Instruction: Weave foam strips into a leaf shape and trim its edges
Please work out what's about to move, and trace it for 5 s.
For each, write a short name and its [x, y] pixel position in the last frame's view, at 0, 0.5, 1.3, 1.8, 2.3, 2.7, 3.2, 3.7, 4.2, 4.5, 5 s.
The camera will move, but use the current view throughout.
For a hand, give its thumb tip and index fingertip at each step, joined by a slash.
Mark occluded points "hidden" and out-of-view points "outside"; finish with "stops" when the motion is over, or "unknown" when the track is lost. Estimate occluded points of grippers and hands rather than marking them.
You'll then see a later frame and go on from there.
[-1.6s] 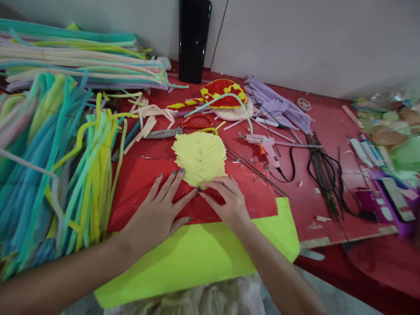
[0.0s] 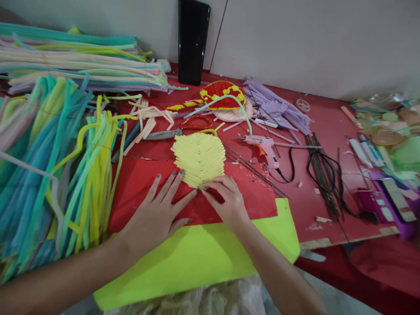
left hand: [190, 217]/[196, 190] [190, 216]/[195, 191] [189, 215]/[196, 191] [189, 216]/[196, 191] [189, 215]/[196, 191] [188, 215]/[191, 187] [188, 215]/[187, 187] [188, 214]/[188, 187] [187, 208]/[185, 180] [180, 191]/[177, 171] [178, 151]/[170, 135]
right hand: [207, 190]/[202, 188] [206, 190]/[202, 188] [206, 190]/[203, 188] [206, 190]/[202, 188] [206, 191]/[202, 189] [207, 190]/[202, 189] [207, 189]/[203, 188] [207, 190]/[202, 189] [217, 188]/[211, 188] [221, 185]/[218, 186] [233, 155]/[230, 153]

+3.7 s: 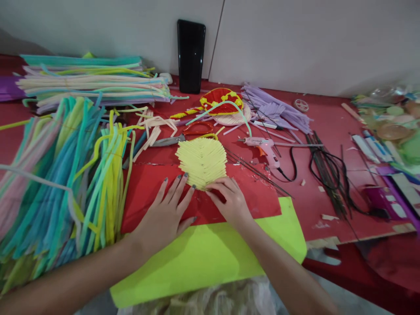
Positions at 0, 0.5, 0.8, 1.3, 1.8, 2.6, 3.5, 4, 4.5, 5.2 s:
woven leaf, yellow and peach: [202, 161] [202, 161] [201, 163] [204, 163] [205, 163] [204, 157] [198, 148] [189, 140] [189, 138] [209, 149]
left hand: [194, 214]/[192, 188] [192, 208]/[189, 182] [185, 193]/[182, 174] [181, 156]/[174, 142] [185, 158]/[174, 136] [188, 155]/[187, 150] [188, 156]/[184, 148] [180, 150]/[176, 141] [178, 150]/[174, 138] [177, 147]/[188, 150]
right hand: [210, 190]/[206, 190] [219, 188]/[214, 188] [223, 186]/[221, 186] [233, 157]/[230, 155] [230, 159]/[228, 149] [231, 159]/[233, 149] [227, 161]/[222, 160] [228, 164]/[226, 169] [266, 148]/[252, 152] [220, 169]/[219, 164]

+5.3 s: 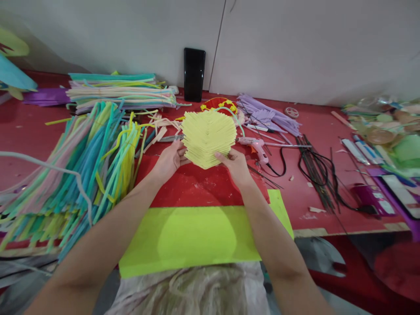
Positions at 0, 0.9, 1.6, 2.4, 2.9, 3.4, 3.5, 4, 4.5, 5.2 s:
woven leaf, yellow and peach: [209, 138] [210, 137] [210, 140] [211, 143] [218, 140] [207, 147] [206, 147] [182, 136] [165, 127] [149, 117]
yellow-handled scissors: [178, 137] [178, 137] [178, 137] [178, 137] [178, 137] [178, 137] [178, 137] [178, 137] [178, 137] [174, 125]
left hand: [181, 138]/[190, 144] [187, 144]/[190, 144] [185, 159]/[205, 146] [192, 148]/[193, 144] [199, 156]/[200, 154] [201, 155]/[200, 151] [201, 156]/[198, 150] [184, 145]/[178, 137] [170, 136]/[161, 129] [153, 128]/[148, 124]

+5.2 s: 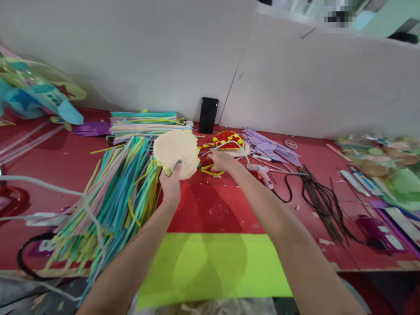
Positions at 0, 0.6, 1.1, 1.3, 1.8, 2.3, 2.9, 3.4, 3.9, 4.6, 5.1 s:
woven leaf, yellow and peach: [177, 153] [190, 156] [233, 157] [237, 160] [252, 158] [258, 158] [214, 146] [201, 135] [206, 141] stops
yellow-handled scissors: [205, 168] [263, 171] [283, 165] [294, 165] [294, 173] [298, 177] [267, 165] [234, 175] [238, 175] stops
left hand: [180, 163]/[175, 158] [186, 166]/[185, 159] [228, 164]/[227, 160] [233, 165]/[232, 163] [251, 185]/[245, 173] [247, 164]/[246, 159] [216, 156]/[209, 146] [211, 148]/[196, 133] [218, 154]/[201, 138] stops
right hand: [213, 168]/[208, 158] [244, 168]/[247, 174] [250, 170]/[251, 179] [248, 169]/[255, 176] [261, 168]/[265, 177] [264, 169]/[268, 179] [242, 170]/[237, 176] [218, 184]/[214, 186] [220, 182]/[214, 184] stops

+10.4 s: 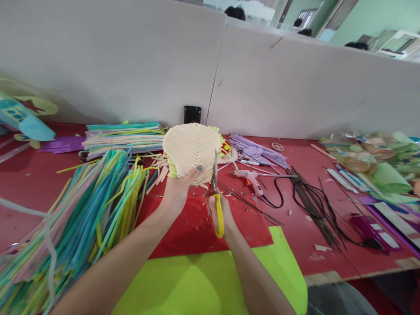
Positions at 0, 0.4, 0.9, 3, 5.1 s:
woven leaf, yellow and peach: [192, 152] [197, 156] [196, 156] [198, 156] [196, 160]
yellow-handled scissors: [217, 192] [219, 190] [219, 190] [220, 189] [224, 187]
left hand: [202, 168]/[186, 149] [206, 171]/[192, 153] [205, 171]/[192, 154] [205, 172]/[196, 158] [190, 164]/[188, 158]

